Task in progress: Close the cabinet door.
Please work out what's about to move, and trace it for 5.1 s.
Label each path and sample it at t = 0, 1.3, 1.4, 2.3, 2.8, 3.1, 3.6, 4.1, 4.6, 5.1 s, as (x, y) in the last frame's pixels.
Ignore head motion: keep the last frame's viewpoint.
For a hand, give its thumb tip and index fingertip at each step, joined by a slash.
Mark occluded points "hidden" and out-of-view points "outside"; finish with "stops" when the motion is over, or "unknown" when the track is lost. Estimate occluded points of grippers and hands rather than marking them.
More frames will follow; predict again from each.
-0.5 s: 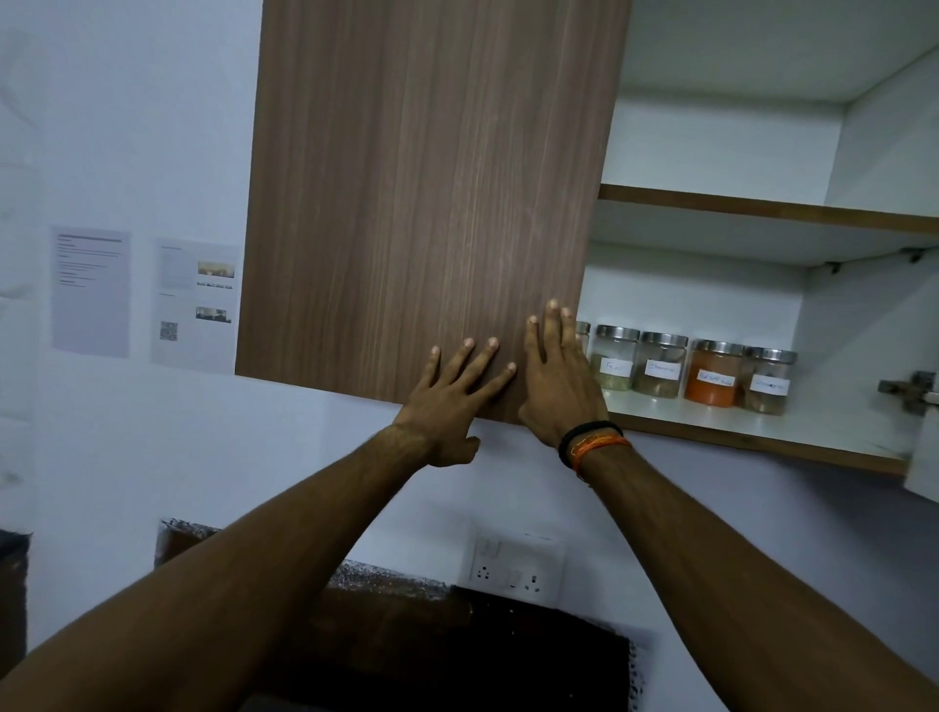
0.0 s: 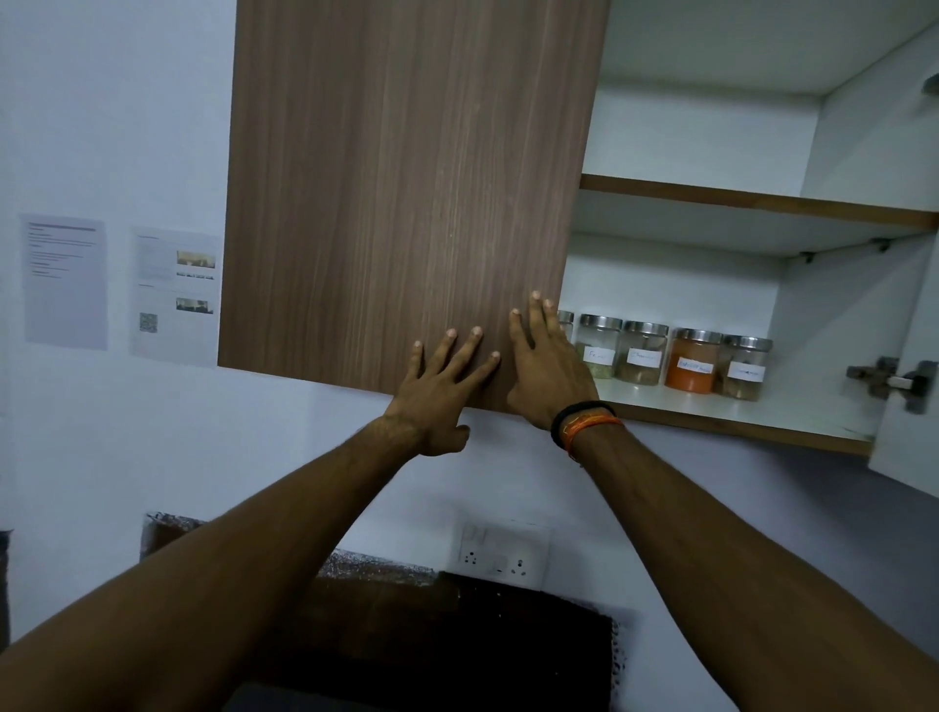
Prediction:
wooden cabinet door with white inner face: (916, 382) (916, 382) hidden hidden hidden outside (917, 183) (778, 222) (743, 241) (736, 257)
left hand: (470, 428)/(492, 347) outside outside outside outside outside (699, 476)/(676, 357) (583, 430)/(580, 342) (578, 418)/(577, 336) (564, 402)/(563, 336)
right hand: (516, 384)/(520, 306) outside outside unknown

